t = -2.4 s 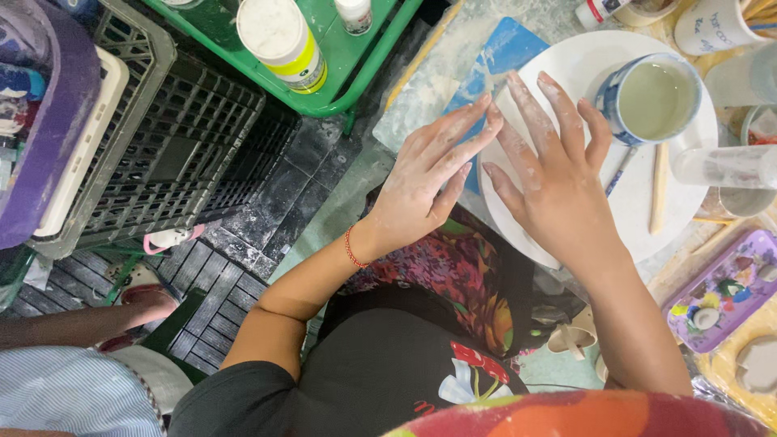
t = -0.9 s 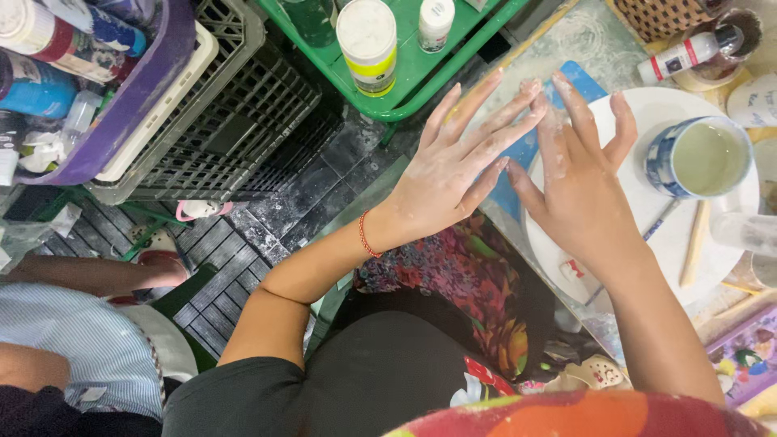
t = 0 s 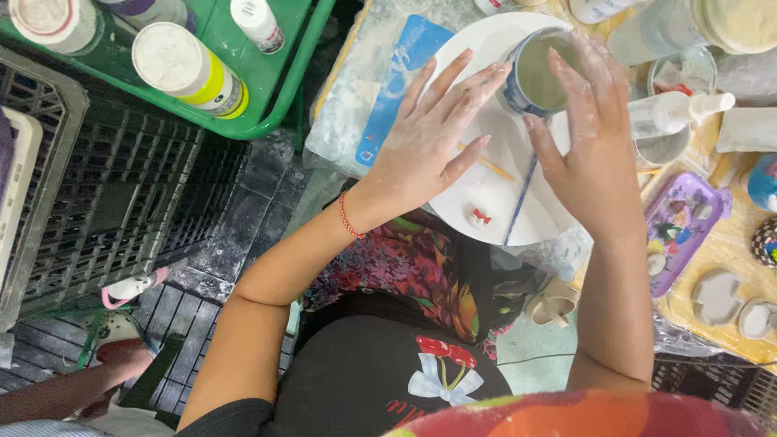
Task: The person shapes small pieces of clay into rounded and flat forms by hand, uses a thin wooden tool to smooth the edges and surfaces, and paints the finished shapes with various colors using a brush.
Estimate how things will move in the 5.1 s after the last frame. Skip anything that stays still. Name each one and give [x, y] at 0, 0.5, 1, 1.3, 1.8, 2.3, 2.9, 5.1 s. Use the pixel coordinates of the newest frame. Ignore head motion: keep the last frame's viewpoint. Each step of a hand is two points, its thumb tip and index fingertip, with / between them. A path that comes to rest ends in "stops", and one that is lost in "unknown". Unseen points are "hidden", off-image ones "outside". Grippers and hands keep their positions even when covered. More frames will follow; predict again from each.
small white and red clay figurine: [478, 216] [478, 216] [478, 216] [513, 225] [561, 241] [610, 251] [633, 261] hidden
left hand: [488, 138]/[504, 69] [450, 162]/[496, 145] [471, 213]/[501, 196] [505, 221]/[539, 204] [574, 224]/[635, 216] [587, 268]/[655, 263] [593, 291]/[652, 287] [711, 260]/[767, 243]
right hand: [531, 121]/[554, 61] [511, 202]/[515, 177] [493, 230]/[510, 211] [509, 227]/[535, 214] [568, 250]/[601, 243] [614, 261]/[642, 256] [640, 269]/[662, 267] unknown

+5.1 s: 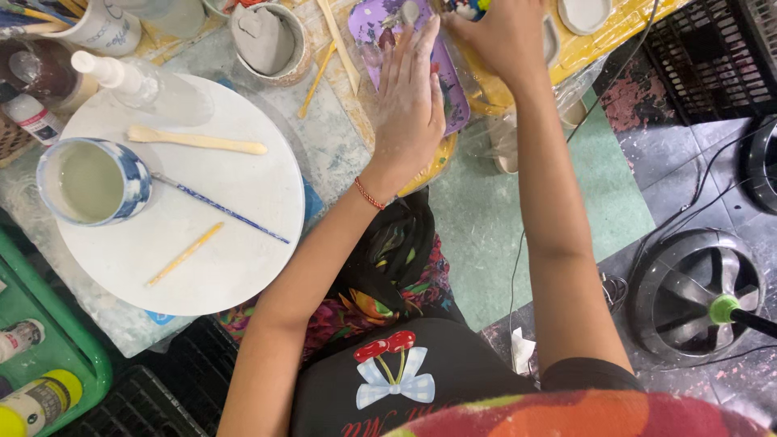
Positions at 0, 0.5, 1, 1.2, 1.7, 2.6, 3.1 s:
green clay keychain charm: hidden hidden hidden [428, 98] [414, 198] [412, 250] [412, 240]
left hand: [436, 76]/[434, 22] [430, 91]/[431, 34] [437, 89]/[407, 39] [439, 125]/[419, 61] [412, 218]/[404, 175] [395, 273]/[409, 232] [398, 264]/[407, 222]

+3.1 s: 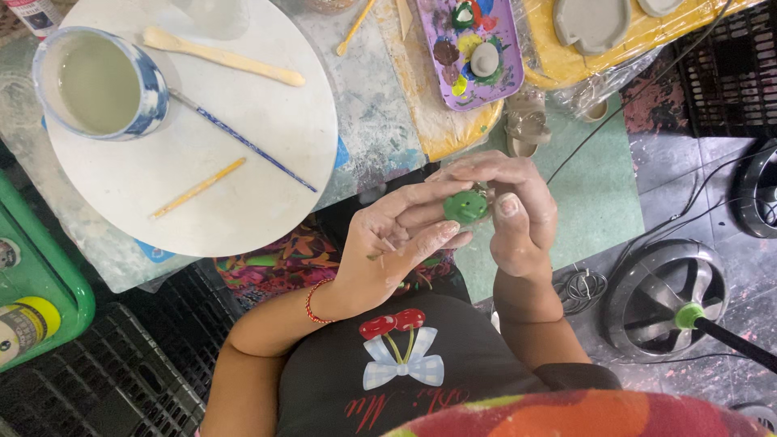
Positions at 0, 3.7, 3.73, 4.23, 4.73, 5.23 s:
green clay keychain charm: [465, 206] hidden hidden hidden outside outside
unpainted white clay figurine: hidden hidden hidden outside [501, 1] [443, 39]
left hand: [444, 231]/[459, 186] outside outside outside [485, 14]/outside [426, 57]/outside

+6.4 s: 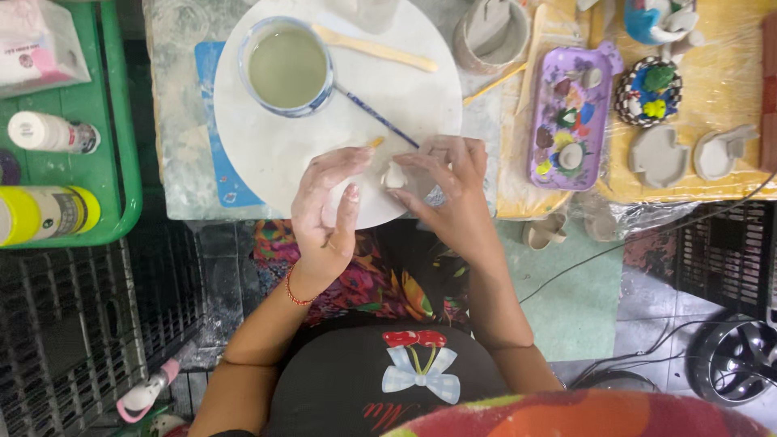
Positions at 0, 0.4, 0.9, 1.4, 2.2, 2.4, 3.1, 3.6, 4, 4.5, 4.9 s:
unpainted white clay figurine: [395, 177] [379, 181] [367, 170] stops
round white turntable board: [339, 109] [339, 109] [339, 109] [339, 109] [337, 110] [332, 112] [299, 105] [299, 98] [335, 104] stops
purple paint palette tray: [571, 119] [571, 119] [571, 119] [571, 119] [571, 119] [571, 119] [571, 119] [571, 119] [571, 119] [573, 140] [482, 183]
left hand: [355, 185]/[361, 160] [295, 187]/[268, 163] [194, 177]/[151, 141] [233, 193]/[223, 203] [255, 168]/[254, 140] [247, 167]/[245, 138] [198, 146]/[201, 116] [196, 134]/[197, 104] [233, 228]/[174, 210] [458, 213]/[489, 207] [452, 213]/[470, 188]
right hand: [395, 197]/[401, 159] [395, 198]/[398, 165] [425, 159]/[437, 116] [323, 209]/[303, 184] [423, 177]/[467, 125] [416, 182]/[462, 124] [374, 184]/[412, 122] [377, 164]/[409, 105] [519, 171]/[586, 145] [531, 177]/[624, 151] [485, 238]/[538, 171]

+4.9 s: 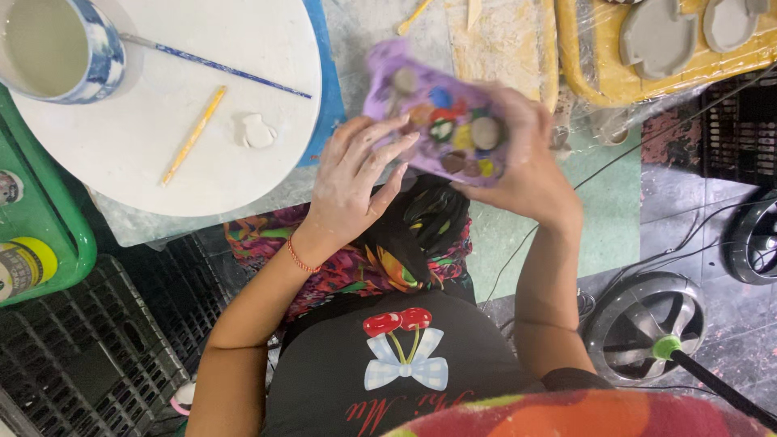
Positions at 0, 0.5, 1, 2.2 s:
purple paint palette tray: [437, 121] [403, 135] [402, 133] [396, 133]
round gray clay piece: [484, 132] [484, 132] [445, 105] hidden
small green and white clay piece: [442, 129] [442, 129] [442, 129] [431, 104]
left hand: [403, 167]/[411, 133] [395, 160]/[398, 119] [397, 149]/[386, 115] [416, 149]/[396, 92]
right hand: [457, 184]/[493, 89] [434, 157]/[452, 94] [439, 133]/[463, 78] [437, 116]/[444, 82]

